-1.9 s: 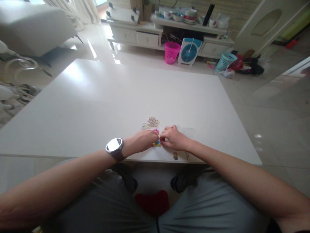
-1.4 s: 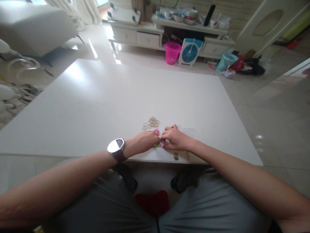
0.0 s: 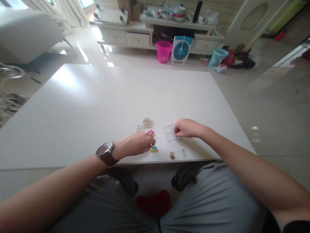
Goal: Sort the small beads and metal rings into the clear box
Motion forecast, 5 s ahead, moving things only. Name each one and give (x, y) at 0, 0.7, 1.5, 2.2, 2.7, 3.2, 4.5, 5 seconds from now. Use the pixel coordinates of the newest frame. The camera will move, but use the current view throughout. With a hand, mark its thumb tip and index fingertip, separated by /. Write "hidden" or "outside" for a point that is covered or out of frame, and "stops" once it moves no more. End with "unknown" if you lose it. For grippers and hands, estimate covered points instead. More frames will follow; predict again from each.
left hand: (149, 145)/(152, 148) (149, 145)/(151, 148) (154, 136)/(155, 137) (154, 141)/(155, 142) (152, 141)/(155, 144) (153, 141)/(156, 144) (163, 160)/(170, 155) (161, 195)/(167, 192)
right hand: (179, 135)/(177, 136) (178, 134)/(177, 137) (171, 130)/(170, 133) (164, 132)/(162, 130) (166, 132)/(163, 130) (168, 132)/(165, 131) (160, 140)/(168, 146) (153, 188)/(164, 172)

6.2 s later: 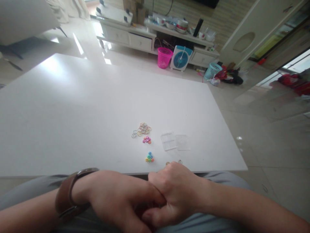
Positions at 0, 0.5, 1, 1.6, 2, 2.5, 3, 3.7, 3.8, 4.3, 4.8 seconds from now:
clear plastic box with lid: (170, 142) (170, 142) (170, 142) (170, 142) (170, 142) (169, 144) (165, 145) (165, 150) stops
small bunch of silver rings: (135, 134) (135, 134) (135, 134) (135, 134) (135, 134) (135, 134) (135, 134) (157, 144) (157, 144) (157, 146) (157, 148)
right hand: (141, 226)/(157, 198) (147, 229)/(160, 201) (145, 221)/(160, 202) (172, 146)/(175, 147) (175, 149)/(173, 146) (175, 153)/(170, 146) (172, 152)/(168, 147) (157, 146)/(157, 147) (158, 145)/(157, 146) (159, 147)/(157, 146) (157, 151)/(157, 149)

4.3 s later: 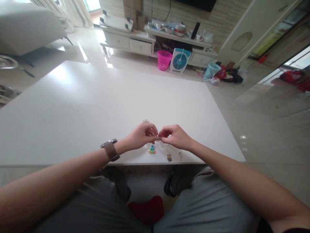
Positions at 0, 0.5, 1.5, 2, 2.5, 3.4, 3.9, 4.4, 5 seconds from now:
small bunch of silver rings: (158, 137) (158, 139) (167, 134) stops
left hand: (162, 139)/(156, 137) (161, 140)/(155, 138) (152, 129)/(152, 130) (149, 130)/(151, 130) (150, 133)/(152, 134) (150, 134)/(151, 135) (150, 134)/(151, 136) (151, 135)/(151, 137) (149, 132)/(149, 133)
right hand: (160, 139)/(158, 138) (158, 142)/(158, 141) (170, 134)/(168, 136) (175, 135)/(172, 135) (172, 138)/(171, 137) (171, 138)/(170, 135) (170, 138)/(170, 136) (171, 138)/(170, 135) (170, 141)/(167, 131)

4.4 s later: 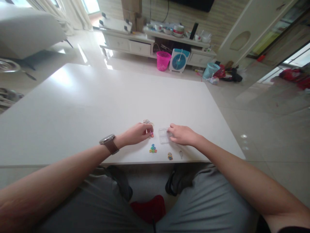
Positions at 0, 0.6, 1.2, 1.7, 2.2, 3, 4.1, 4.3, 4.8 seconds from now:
gold ring: hidden hidden hidden hidden (143, 126) (143, 124) (167, 131) stops
left hand: (151, 134)/(152, 136) (150, 131)/(150, 132) (147, 136)/(150, 135) (147, 135)/(148, 134) (143, 127)/(142, 127) (143, 124)/(141, 126) (151, 131)/(151, 131) (148, 130)/(148, 132) (147, 131)/(148, 132)
right hand: (171, 137)/(170, 134) (170, 140)/(167, 131) (167, 145)/(163, 132) (172, 138)/(168, 131) (172, 137)/(169, 131) (172, 138)/(168, 134) (168, 130)/(167, 131) (167, 132)/(167, 133) (168, 133)/(166, 134)

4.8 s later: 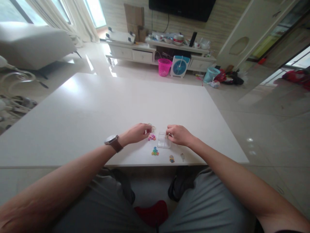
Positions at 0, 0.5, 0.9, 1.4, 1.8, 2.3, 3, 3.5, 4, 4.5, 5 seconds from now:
gold ring: hidden hidden hidden hidden hidden (147, 126) (145, 123) (147, 123) (144, 126) (139, 135) (139, 135)
left hand: (150, 134)/(150, 135) (149, 136)/(150, 137) (150, 139)/(153, 138) (149, 139)/(151, 140) (148, 135)/(147, 133) (147, 128)/(150, 127) (145, 124)/(145, 125) (147, 124)/(148, 122) (148, 123)/(147, 122) stops

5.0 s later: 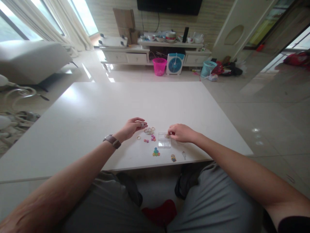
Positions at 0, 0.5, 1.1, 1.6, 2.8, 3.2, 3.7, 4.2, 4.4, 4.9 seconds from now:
pale blue ring: (144, 126) (145, 136) stops
left hand: (144, 124)/(144, 122) (145, 125)/(144, 123) (148, 125)/(145, 125) (145, 127)/(144, 124) (147, 123)/(143, 125) (146, 121)/(145, 124) (145, 122)/(145, 124) (143, 130)/(142, 129) (139, 137)/(140, 136) (138, 136)/(138, 133)

